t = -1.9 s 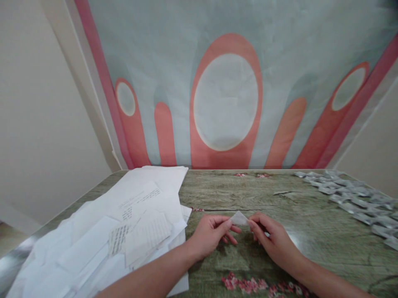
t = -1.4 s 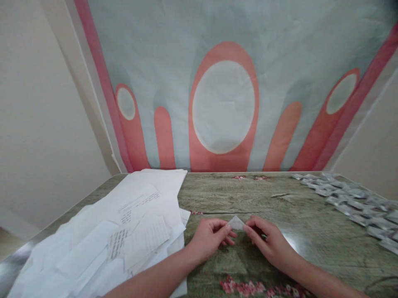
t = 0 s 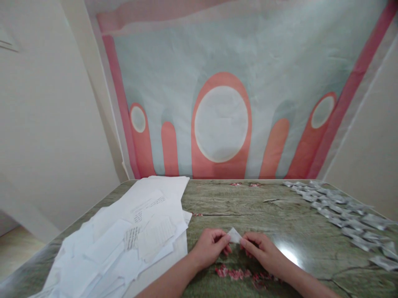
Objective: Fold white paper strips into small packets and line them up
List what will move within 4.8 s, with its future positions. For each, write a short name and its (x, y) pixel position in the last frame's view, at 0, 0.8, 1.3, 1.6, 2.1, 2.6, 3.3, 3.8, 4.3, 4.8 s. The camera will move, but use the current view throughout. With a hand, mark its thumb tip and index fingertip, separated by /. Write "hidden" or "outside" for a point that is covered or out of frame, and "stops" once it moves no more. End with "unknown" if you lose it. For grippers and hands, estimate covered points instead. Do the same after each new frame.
small folded white paper: (234, 236) (234, 235) (234, 233) (234, 236) (234, 241) (235, 243) (234, 236) (235, 238) (235, 241) (235, 244)
left hand: (232, 237)/(231, 249) (229, 232)/(231, 249) (229, 233)/(231, 245) (229, 238)/(231, 228) (231, 245)/(235, 234) (239, 259)/(239, 232) (238, 248)/(237, 232) (240, 254)/(237, 236) (235, 248)/(239, 232) (230, 246)/(238, 238)
right hand: (241, 240)/(248, 255) (241, 237)/(245, 252) (240, 237)/(246, 252) (240, 238)/(247, 252) (241, 239)/(243, 251) (241, 239)/(245, 251) (239, 244)/(235, 240) (239, 243)/(235, 241) (242, 242)/(233, 235) (247, 244)/(234, 241)

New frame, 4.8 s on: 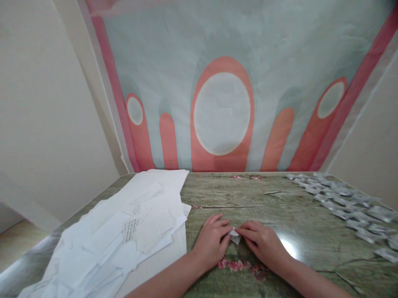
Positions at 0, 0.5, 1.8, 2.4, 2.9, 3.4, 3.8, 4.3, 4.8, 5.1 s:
left hand: (229, 238)/(237, 231) (238, 251)/(237, 229) (241, 259)/(238, 240) (237, 250)/(238, 240) (233, 241)/(234, 241) (230, 235)/(233, 235) (230, 233)/(232, 225) (230, 231)/(232, 229) (231, 231)/(233, 230) (234, 241)/(235, 237)
right hand: (247, 236)/(234, 233) (246, 242)/(236, 235) (251, 244)/(239, 236) (248, 247)/(236, 238) (242, 240)/(237, 241) (241, 234)/(238, 238) (240, 230)/(241, 236) (239, 231)/(242, 236) (239, 230)/(241, 233) (240, 229)/(241, 233)

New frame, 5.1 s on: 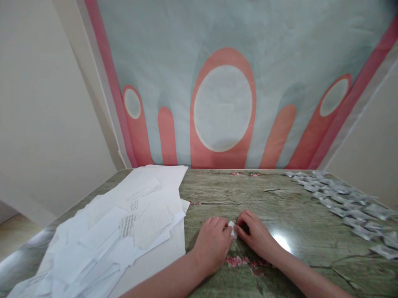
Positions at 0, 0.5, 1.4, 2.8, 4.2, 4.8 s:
left hand: (233, 237)/(233, 233) (237, 245)/(236, 232) (237, 247)/(234, 230) (232, 241)/(230, 236) (229, 234)/(231, 232) (232, 235)/(232, 231)
right hand: (238, 226)/(239, 229) (240, 226)/(239, 229) (243, 236)/(236, 236) (253, 242)/(236, 234) (239, 238)/(234, 230) (238, 237)/(236, 241)

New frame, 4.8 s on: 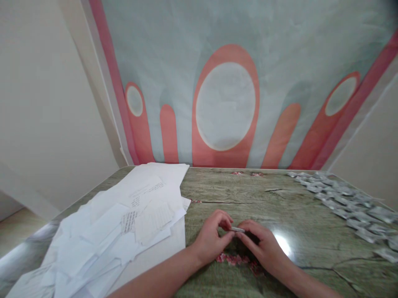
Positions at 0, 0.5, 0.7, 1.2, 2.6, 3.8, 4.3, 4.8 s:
left hand: (232, 233)/(233, 230) (237, 231)/(236, 232) (236, 228)/(234, 226) (235, 238)/(236, 233) (232, 233)/(230, 234) (233, 231)/(230, 228) (232, 229)/(230, 228) (238, 247)/(235, 233)
right hand: (239, 235)/(236, 239) (239, 237)/(240, 242) (239, 235)/(243, 243) (247, 233)/(244, 237) (242, 233)/(245, 239) (243, 231)/(242, 232) (244, 234)/(233, 233) (242, 231)/(234, 234)

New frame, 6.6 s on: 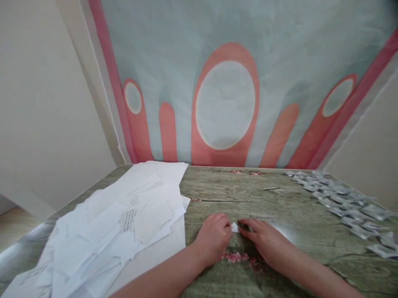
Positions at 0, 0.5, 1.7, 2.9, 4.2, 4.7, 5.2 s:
left hand: (233, 234)/(233, 234) (232, 231)/(232, 231) (236, 228)/(235, 234) (235, 232)/(237, 223) (232, 234)/(236, 217) (232, 230)/(240, 228) (233, 234)/(236, 233)
right hand: (254, 240)/(237, 231) (244, 232)/(236, 228) (245, 226)/(242, 224) (242, 229)/(245, 229) (245, 234)/(236, 228) (245, 231)/(237, 230) (242, 234)/(235, 233)

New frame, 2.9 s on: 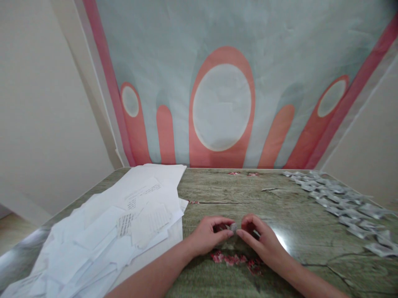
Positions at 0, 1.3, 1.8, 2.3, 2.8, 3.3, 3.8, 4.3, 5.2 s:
left hand: (233, 235)/(235, 225) (230, 237)/(234, 219) (230, 232)/(238, 230) (231, 237)/(234, 235) (231, 240)/(231, 239) (232, 242)/(229, 243) (232, 236)/(230, 236) (230, 232)/(228, 233) (229, 234)/(229, 229)
right hand: (240, 232)/(243, 231) (243, 236)/(234, 230) (243, 234)/(235, 232) (240, 237)/(233, 235) (242, 243)/(235, 238) (241, 240)/(237, 241) (238, 238)/(234, 239) (238, 230)/(235, 236) (239, 231)/(236, 232)

